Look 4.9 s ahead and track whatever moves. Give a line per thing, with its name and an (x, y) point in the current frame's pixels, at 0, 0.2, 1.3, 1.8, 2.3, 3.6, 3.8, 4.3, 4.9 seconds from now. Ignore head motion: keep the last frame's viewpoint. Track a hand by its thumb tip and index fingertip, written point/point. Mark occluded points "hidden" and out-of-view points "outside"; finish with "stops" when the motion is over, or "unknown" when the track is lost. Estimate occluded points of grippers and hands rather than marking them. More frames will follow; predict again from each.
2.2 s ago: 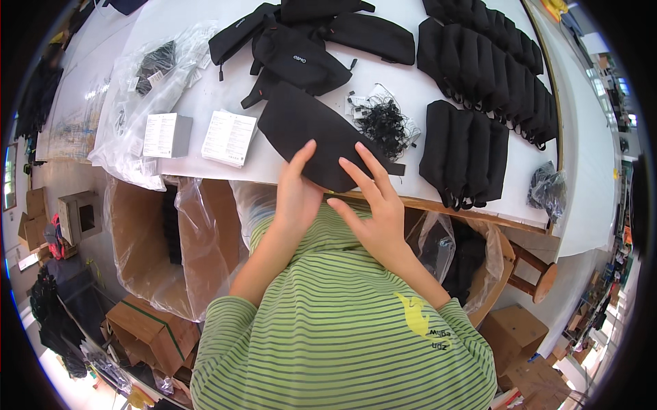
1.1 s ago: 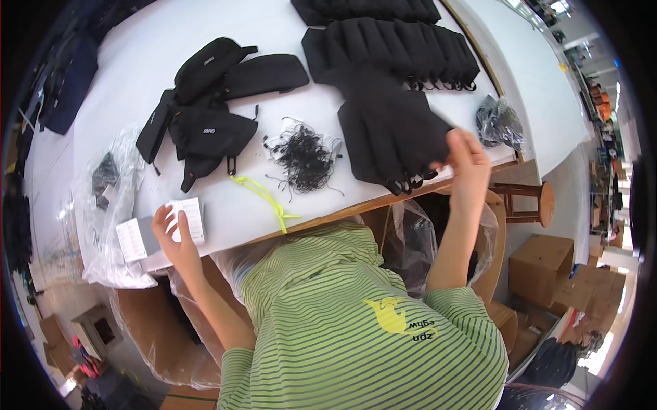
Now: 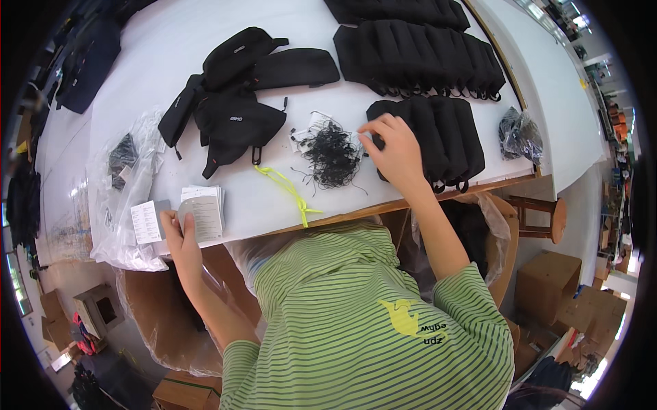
hang tag cards: (201, 217) (222, 224) (265, 224) (268, 219) (272, 216) (286, 221) (285, 221) (284, 214) (291, 212)
black tag string: hidden hidden (329, 97) (324, 115) (300, 130) (298, 205) (297, 206) (298, 203) (303, 194)
small white packet: (319, 119) (329, 104) (319, 74) stops
left hand: (187, 211)/(183, 215) (237, 220)/(215, 214) (277, 218)/(271, 205) (277, 210)/(271, 202) (282, 209)/(276, 202) (293, 215)/(286, 200) (293, 215)/(286, 202) (290, 211)/(281, 199) (291, 213)/(286, 196)
right hand: (367, 135)/(370, 132) (326, 107)/(330, 104) (333, 75)/(334, 81) (320, 85)/(316, 89) (300, 134)/(305, 130) (298, 211)/(297, 200) (298, 213)/(298, 200) (300, 209)/(304, 203) (305, 202)/(307, 201)

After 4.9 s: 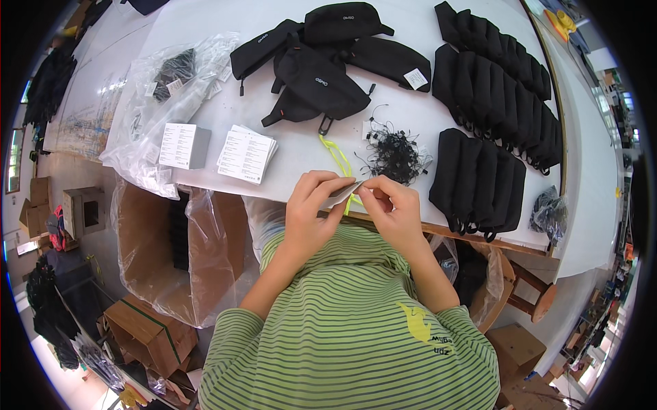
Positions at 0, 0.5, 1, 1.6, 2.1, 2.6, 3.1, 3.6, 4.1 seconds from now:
black zip pouch: (295, 108) (295, 108) (295, 108) (342, 144) (345, 162) (346, 173) stops
black pouch with white logo: (320, 82) (320, 82) (320, 82) (354, 115) (357, 137) stops
hang tag cards: (341, 195) (345, 221) (342, 205) (352, 196) (345, 204) (366, 204) (362, 198) stops
black tag string: (362, 183) (362, 199) (350, 194) (357, 184) (353, 194) (360, 192) (364, 197) (363, 205) (363, 211)
left hand: (343, 197)/(349, 179) (340, 208)/(345, 200) (332, 171)/(327, 166) (347, 181)/(345, 167) (342, 195)/(344, 184) (326, 184)/(323, 182) (355, 202)/(353, 196) (355, 203)/(353, 195) (355, 210)/(352, 202)
right hand: (362, 192)/(363, 191) (365, 200)/(366, 194) (350, 203)/(352, 202) (358, 191)/(359, 191) (353, 199)/(352, 194) (387, 193)/(393, 188) (373, 197)/(373, 195) (373, 193)/(372, 195) (370, 205)/(376, 203)

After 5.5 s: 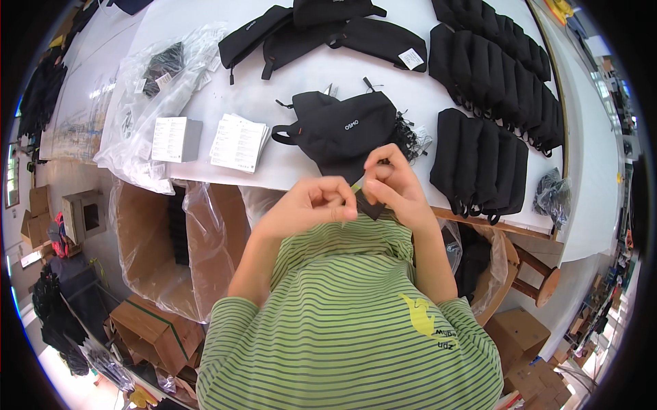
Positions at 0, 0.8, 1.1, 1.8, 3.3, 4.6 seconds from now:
black zip pouch: (339, 164) (345, 145) (343, 164) (326, 171) (330, 146) (324, 167)
hang tag cards: (370, 203) (373, 223) (380, 220) (376, 221) (362, 205) (364, 213)
left hand: (356, 216)/(352, 212) (342, 197)/(340, 182) (328, 184)/(335, 167) (313, 186)/(322, 173) (154, 112)/(146, 111) (318, 177)/(319, 165)
right hand: (368, 185)/(372, 168) (353, 154)/(358, 144) (358, 167)/(363, 163) (339, 172)/(339, 160) (370, 167)/(373, 155) (364, 184)/(363, 167)

